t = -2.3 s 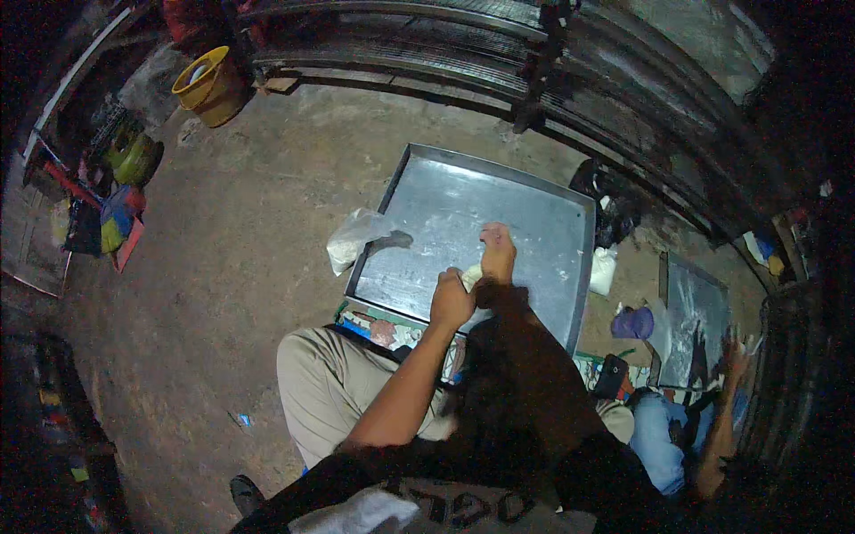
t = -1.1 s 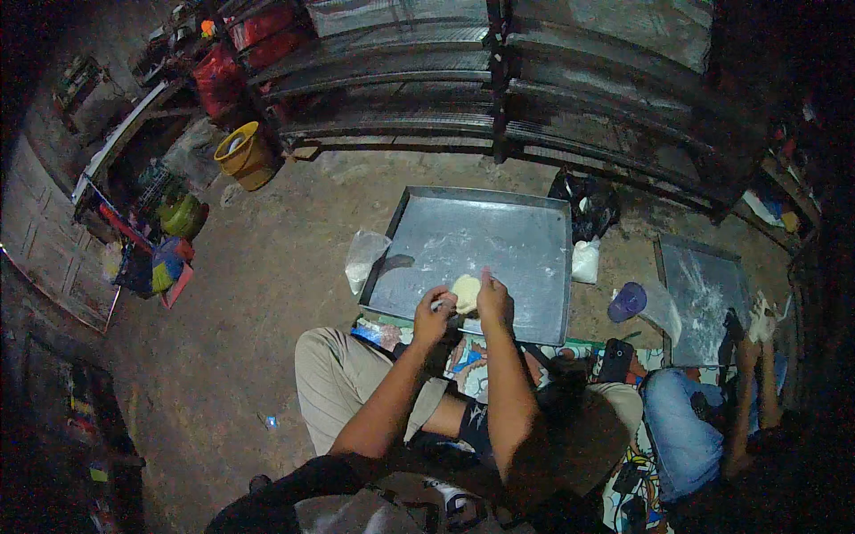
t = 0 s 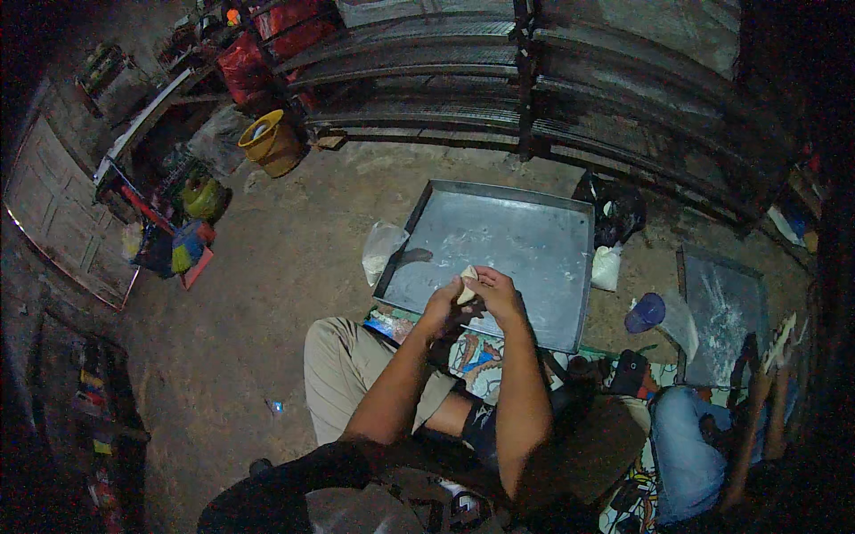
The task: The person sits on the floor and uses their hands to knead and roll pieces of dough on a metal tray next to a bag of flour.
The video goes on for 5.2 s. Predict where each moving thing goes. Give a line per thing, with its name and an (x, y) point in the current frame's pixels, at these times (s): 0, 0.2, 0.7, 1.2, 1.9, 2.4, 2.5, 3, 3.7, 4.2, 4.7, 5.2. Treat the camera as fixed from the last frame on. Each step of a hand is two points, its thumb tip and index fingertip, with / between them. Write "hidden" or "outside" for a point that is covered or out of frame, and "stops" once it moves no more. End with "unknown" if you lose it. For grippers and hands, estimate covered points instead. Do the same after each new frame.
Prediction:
pale dough piece: (468, 284) (462, 281) (456, 286) (449, 288) (448, 277) (453, 283) (464, 286) (477, 291) (454, 288) (467, 285) (453, 286) (456, 281)
left hand: (459, 277)/(476, 287) (467, 292)/(460, 286) (449, 279)/(446, 292) (432, 271)/(450, 272) (448, 274)/(459, 269) (438, 270)/(458, 270) (453, 275)/(476, 278) (487, 305)/(487, 284) (443, 267)/(472, 276) (463, 279)/(480, 283) (444, 270)/(461, 283) (464, 288)/(465, 275)
right hand: (466, 280)/(467, 272) (469, 279)/(475, 270) (461, 295)/(471, 286) (449, 287)/(446, 284) (462, 288)/(466, 290) (447, 291)/(459, 286) (453, 288)/(460, 291) (489, 276)/(486, 295) (453, 293)/(455, 312) (471, 284)/(468, 305) (455, 287)/(451, 303) (469, 282)/(457, 286)

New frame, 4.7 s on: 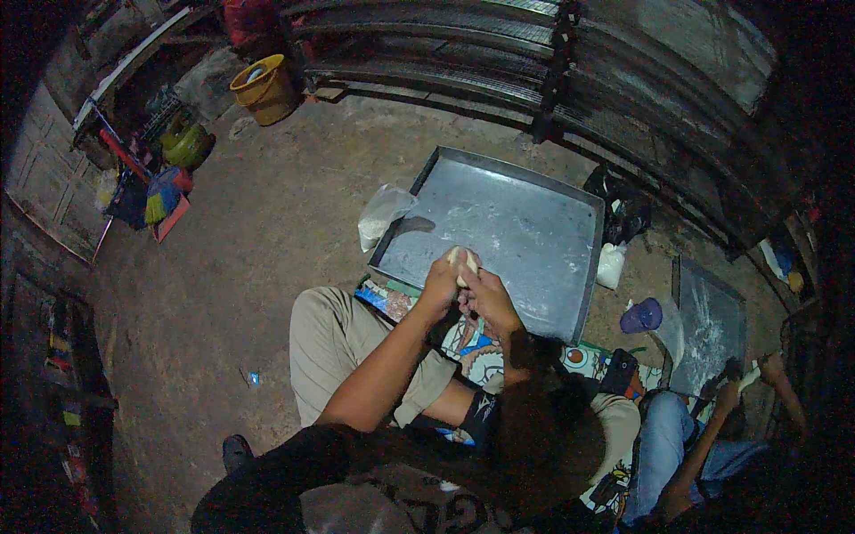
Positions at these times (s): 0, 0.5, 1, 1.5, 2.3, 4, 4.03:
pale dough piece: (462, 264) (467, 260) (476, 264) (471, 269) (478, 268) (477, 279) (472, 279)
left hand: (456, 247)/(471, 262) (477, 269)/(476, 254) (484, 264)/(488, 260) (464, 244)/(477, 262) (446, 245)/(489, 246) (459, 250)/(493, 268) (455, 250)/(488, 266)
right hand: (466, 266)/(457, 282) (482, 263)/(466, 265) (480, 272)/(475, 266) (487, 256)/(461, 257) (480, 261)/(481, 261) (498, 256)/(490, 256) (492, 257)/(484, 255)

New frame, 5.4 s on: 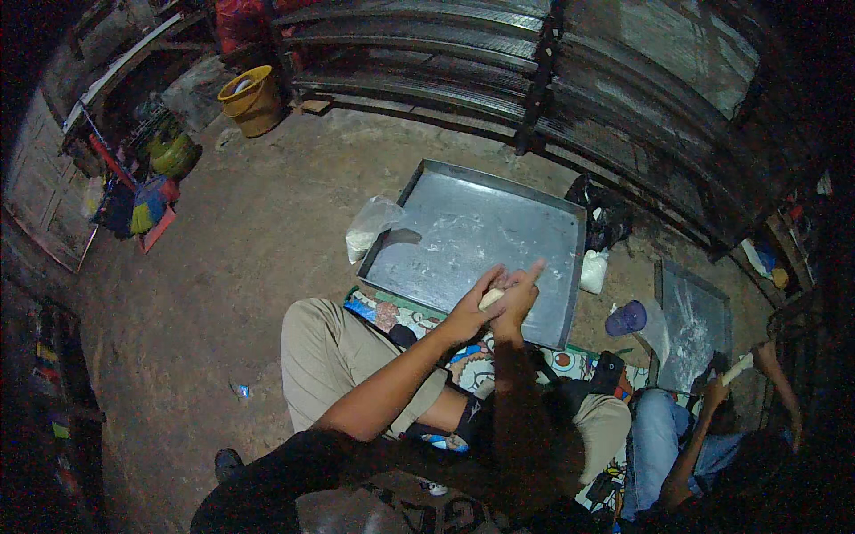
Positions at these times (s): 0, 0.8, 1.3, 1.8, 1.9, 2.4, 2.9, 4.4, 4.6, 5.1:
pale dough piece: (490, 298) (460, 277) (459, 267) (463, 271) (463, 274) (446, 281) (432, 284) hidden hidden (488, 286)
left hand: (499, 298)/(496, 267) (450, 261)/(466, 268) (459, 265)/(464, 268) (459, 262)/(456, 267) (455, 260)/(458, 268) (427, 254)/(443, 269) (419, 242)/(429, 262) (365, 251)/(339, 229) (385, 248)/(353, 220) (394, 274)/(373, 269)
right hand: (532, 266)/(504, 280) (458, 277)/(462, 288) (466, 272)/(467, 282) (464, 270)/(453, 281) (459, 275)/(452, 282) (442, 294)/(448, 286) (455, 275)/(453, 282) (478, 296)/(492, 285) (494, 290)/(509, 283) (475, 289)/(499, 284)

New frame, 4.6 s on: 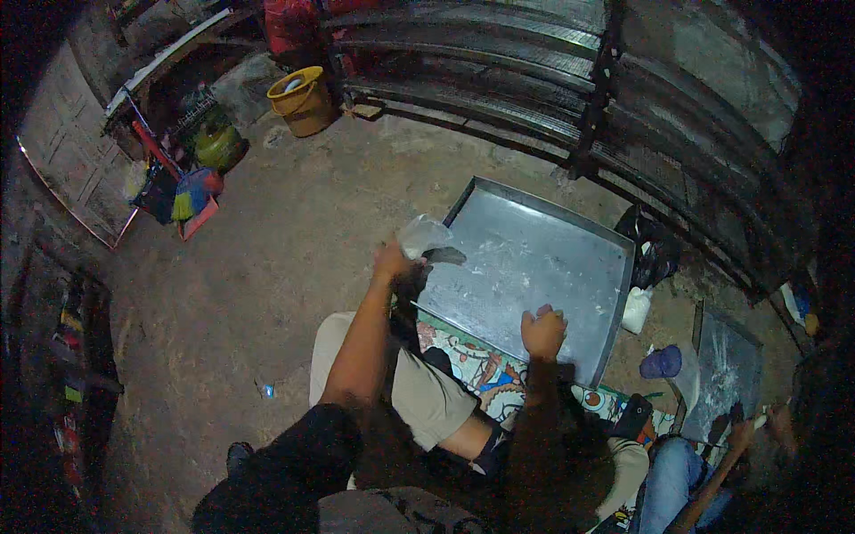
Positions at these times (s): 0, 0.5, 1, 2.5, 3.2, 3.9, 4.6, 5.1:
pale dough piece: hidden (525, 313) (499, 300) (506, 293) (480, 285) (522, 291) (513, 282) (522, 300)
left hand: (424, 264)/(394, 232) (430, 295)/(410, 287) (488, 266)/(499, 297) (500, 271)/(514, 292) (472, 248)/(486, 275) (524, 308)/(528, 280) (510, 280)/(521, 269) (519, 311)/(535, 282)
right hand: (531, 318)/(547, 311) (512, 316)/(537, 312) (496, 303)/(507, 301) (530, 287)/(524, 274) (501, 294)/(500, 294) (532, 287)/(520, 290) (538, 279)/(509, 273) (533, 296)/(519, 293)

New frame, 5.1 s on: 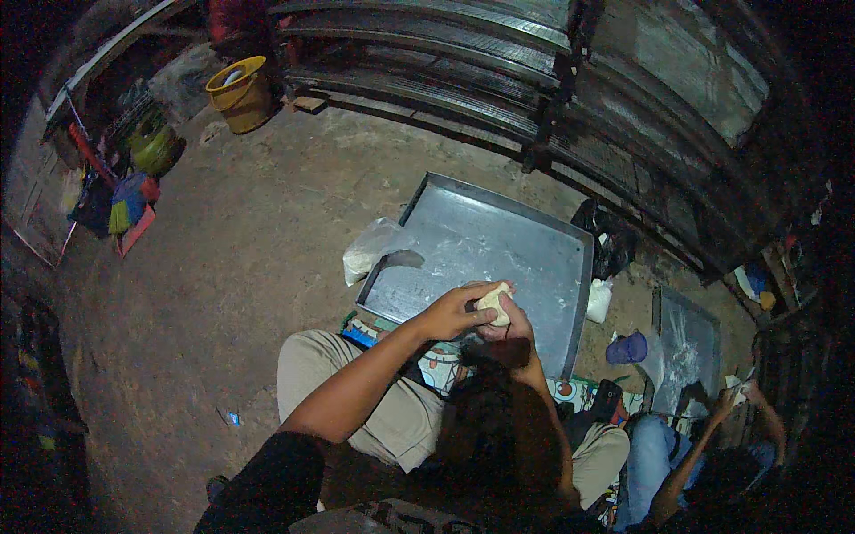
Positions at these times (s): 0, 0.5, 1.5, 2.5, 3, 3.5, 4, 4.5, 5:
pale dough piece: (494, 304) (479, 293) (489, 294) (492, 290) (484, 303) (494, 286) (479, 297) (488, 299) (467, 290)
left hand: (495, 317)/(508, 285) (487, 293)/(488, 301) (490, 328)/(498, 271) (491, 295)/(495, 280) (484, 281)/(488, 278) (487, 289)/(491, 280) (478, 286)/(480, 288) (484, 285)/(492, 298) (467, 274)/(475, 268)
right hand: (505, 299)/(489, 296) (471, 310)/(488, 278) (490, 297)/(477, 308) (493, 296)/(477, 294) (486, 300)/(476, 313) (510, 288)/(483, 290) (490, 289)/(469, 295) (479, 299)/(477, 296) (478, 288)/(462, 299)

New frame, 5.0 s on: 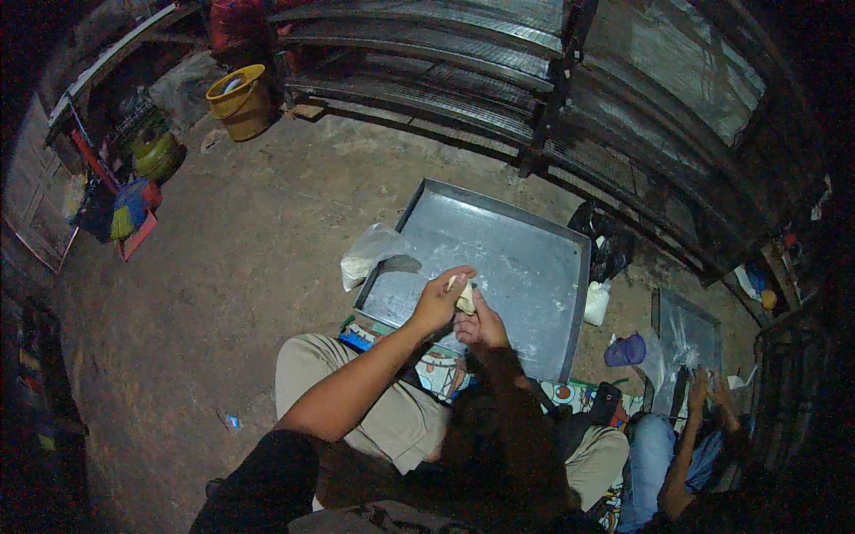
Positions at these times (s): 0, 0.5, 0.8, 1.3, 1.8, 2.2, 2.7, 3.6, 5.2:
pale dough piece: (464, 294) (477, 298) (480, 303) (464, 295) (464, 293) (464, 288) (480, 314) (466, 301) (476, 317)
left hand: (463, 278)/(471, 273) (470, 279)/(489, 278) (473, 293)/(497, 296) (476, 287)/(475, 300) (475, 287)/(469, 271) (472, 281)/(478, 262) (476, 312)/(503, 292) (467, 280)/(485, 290) (482, 303)/(496, 313)
right hand: (474, 292)/(459, 303) (471, 301)/(469, 318) (471, 312)/(472, 299) (466, 302)/(456, 309) (481, 309)/(458, 298) (471, 313)/(474, 288) (471, 318)/(471, 305) (484, 298)/(463, 302) (469, 332)/(472, 310)

